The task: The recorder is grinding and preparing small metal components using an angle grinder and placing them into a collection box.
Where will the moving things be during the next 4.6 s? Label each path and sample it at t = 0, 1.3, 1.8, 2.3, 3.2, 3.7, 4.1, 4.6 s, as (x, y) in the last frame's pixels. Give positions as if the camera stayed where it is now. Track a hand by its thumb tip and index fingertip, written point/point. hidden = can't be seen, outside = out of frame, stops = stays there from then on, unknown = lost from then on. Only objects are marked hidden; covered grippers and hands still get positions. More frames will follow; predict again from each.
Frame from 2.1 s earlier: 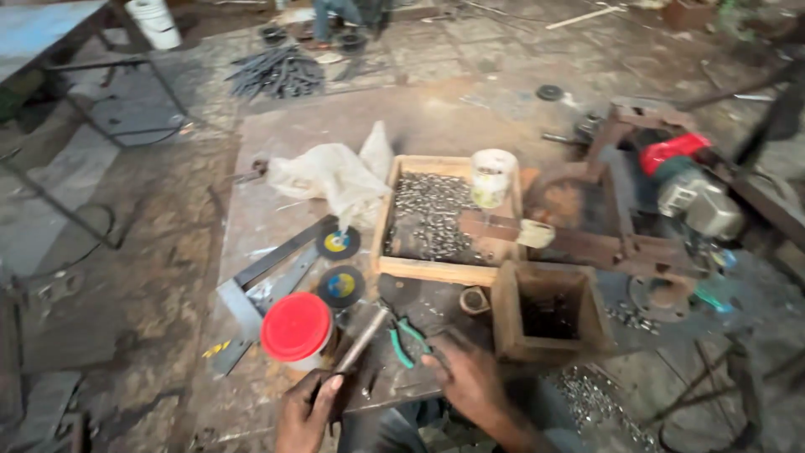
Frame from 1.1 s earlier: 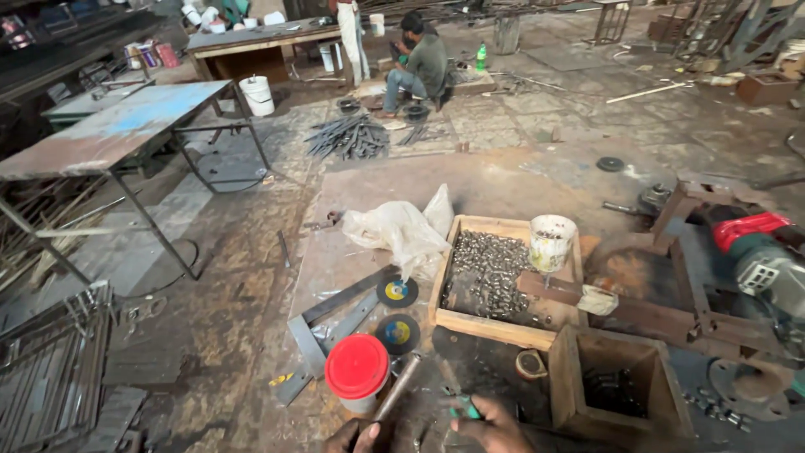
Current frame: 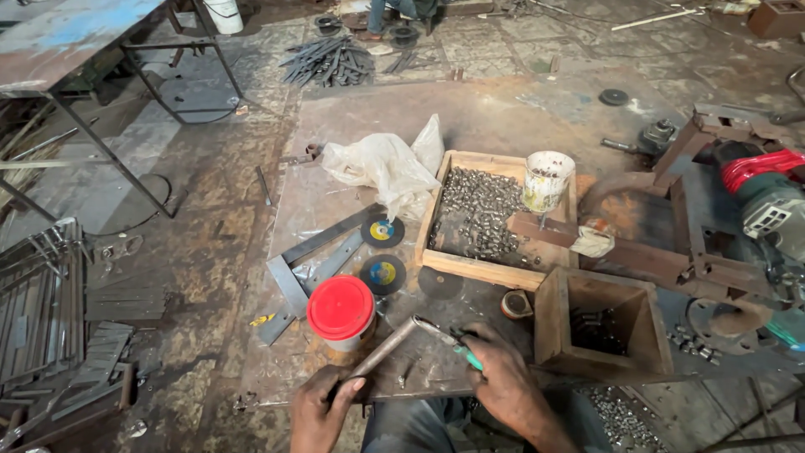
long steel rod: (367, 365) (347, 355) (360, 359) (378, 360) (375, 362) (371, 371) (406, 376) (406, 381)
green-handled pliers: (458, 345) (462, 328) stops
small metal sleeve: hidden hidden hidden hidden hidden hidden (506, 326) (487, 351)
left hand: (359, 382)/(347, 381) (335, 374)/(329, 372) (345, 377)/(341, 378) (363, 377)/(357, 374) (360, 382)/(354, 378) (356, 390)/(350, 388) (392, 394)/(390, 381) (392, 397)/(388, 383)
right hand: (475, 371)/(457, 334) (449, 344)/(447, 342) (525, 307)/(525, 300) (579, 336)/(574, 323) (586, 326)/(588, 316) (558, 323)/(564, 309) (507, 342)/(497, 323) (487, 359)/(483, 351)

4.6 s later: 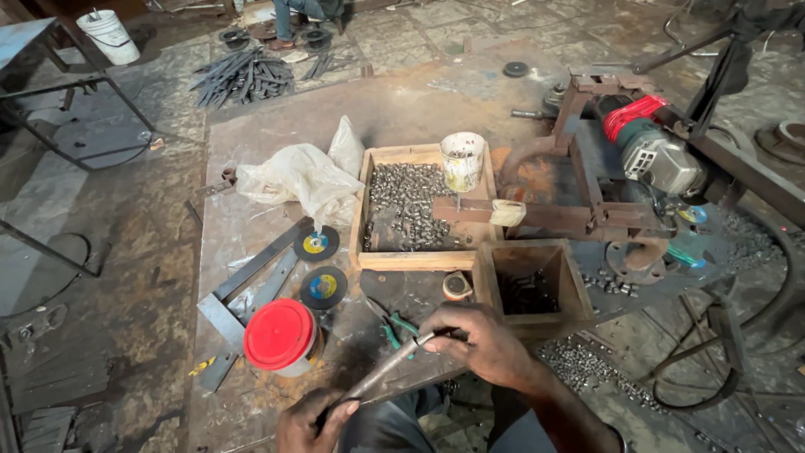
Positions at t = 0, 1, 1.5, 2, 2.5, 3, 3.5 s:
long steel rod: (362, 386) (376, 390) (372, 391) (380, 384) (387, 341) (349, 358) (350, 364)
green-handled pliers: (391, 323) (391, 323) (391, 323) (391, 323) (391, 323) (392, 326) (443, 311)
small metal sleeve: (425, 338) (434, 347) (431, 350) (441, 347) (438, 300) (395, 299) (395, 306)
left hand: (350, 406)/(344, 393) (356, 408)/(352, 400) (354, 413)/(347, 401) (363, 404)/(355, 389) (370, 364)/(363, 357) (334, 382)/(329, 373) (337, 386)/(333, 379)
right hand: (426, 347)/(422, 339) (431, 354)/(432, 353) (432, 358)/(427, 345) (449, 343)/(456, 358) (545, 365)/(536, 353) (390, 348)/(399, 324) (433, 324)/(429, 323)

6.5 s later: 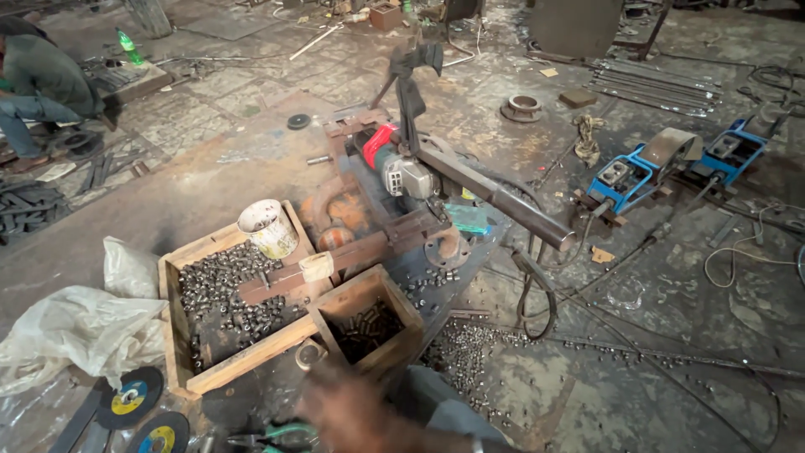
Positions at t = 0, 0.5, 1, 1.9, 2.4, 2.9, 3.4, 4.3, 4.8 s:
long steel rod: hidden hidden (282, 372) (347, 242) (344, 246) stops
small metal sleeve: hidden hidden (335, 303) (440, 211) (439, 212) (434, 215) hidden hidden hidden
right hand: (314, 430)/(304, 410) (441, 260)/(440, 246) (548, 303)/(551, 303) (502, 136)/(522, 115) (496, 210)/(503, 185) (508, 262)/(474, 242) (497, 267)/(470, 241) (490, 267)/(471, 242) (484, 272)/(475, 248)

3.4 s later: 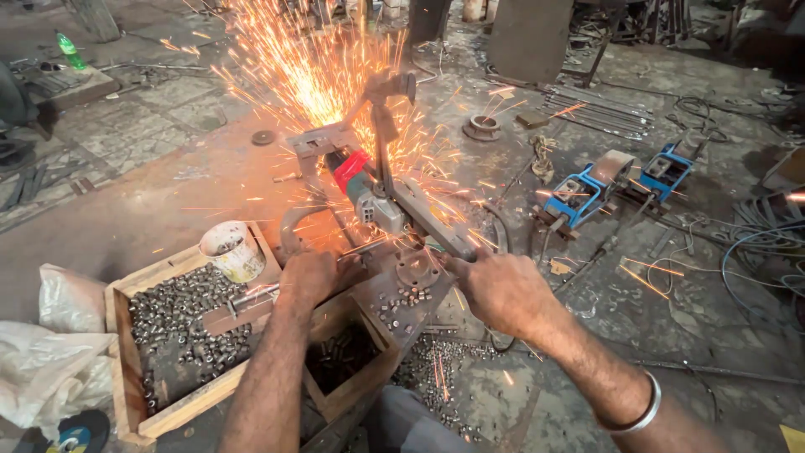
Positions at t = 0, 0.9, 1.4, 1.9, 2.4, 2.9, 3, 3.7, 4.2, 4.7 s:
long steel rod: (317, 269) (314, 267) (313, 267) (314, 266) (313, 268) (310, 268) (314, 270) (295, 275) (204, 405) outside
small metal sleeve: hidden hidden hidden hidden hidden hidden hidden (397, 234) (264, 311) outside
left hand: (357, 259)/(335, 260) (353, 257)/(336, 258) (356, 255)/(340, 246) (346, 255)/(333, 257) (345, 258)/(336, 256) (353, 259)/(332, 263) (342, 256)/(330, 262) (325, 270)/(322, 266) (198, 433)/(186, 421) outside
right hand: (472, 285)/(445, 259) (466, 285)/(446, 260) (460, 290)/(450, 266) (465, 291)/(448, 268) (461, 291)/(450, 269) (465, 292)/(447, 270) (463, 290)/(448, 268) (479, 175)/(492, 166) (509, 231)/(514, 232) outside

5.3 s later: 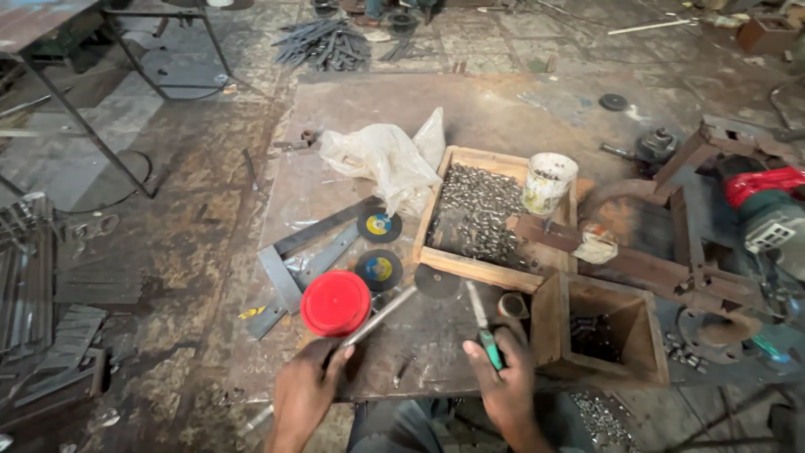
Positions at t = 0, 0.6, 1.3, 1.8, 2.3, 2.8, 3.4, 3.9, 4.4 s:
long steel rod: (347, 342) (387, 229) (383, 236) (380, 248) (383, 252) (384, 256) (352, 255) (345, 288) (359, 326)
green-handled pliers: (485, 335) (499, 252) (466, 268) (461, 279) (463, 280) (466, 281) (477, 281) (451, 295) (427, 318)
small metal sleeve: (413, 289) (458, 235) (457, 238) (458, 237) (459, 241) (462, 248) hidden hidden hidden
left hand: (348, 350)/(341, 343) (412, 235)/(414, 230) (398, 242)/(393, 243) (389, 254)/(388, 246) (396, 259)/(392, 248) (398, 263)/(391, 252) (371, 253)/(362, 252) (337, 299)/(334, 298) (353, 342)/(348, 345)
right hand: (468, 342)/(484, 350) (477, 261)/(481, 265) (453, 276)/(454, 281) (456, 311)/(447, 288) (459, 313)/(450, 292) (463, 312)/(455, 295) (471, 296)/(466, 289) (442, 309)/(441, 314) (476, 309)/(489, 289)

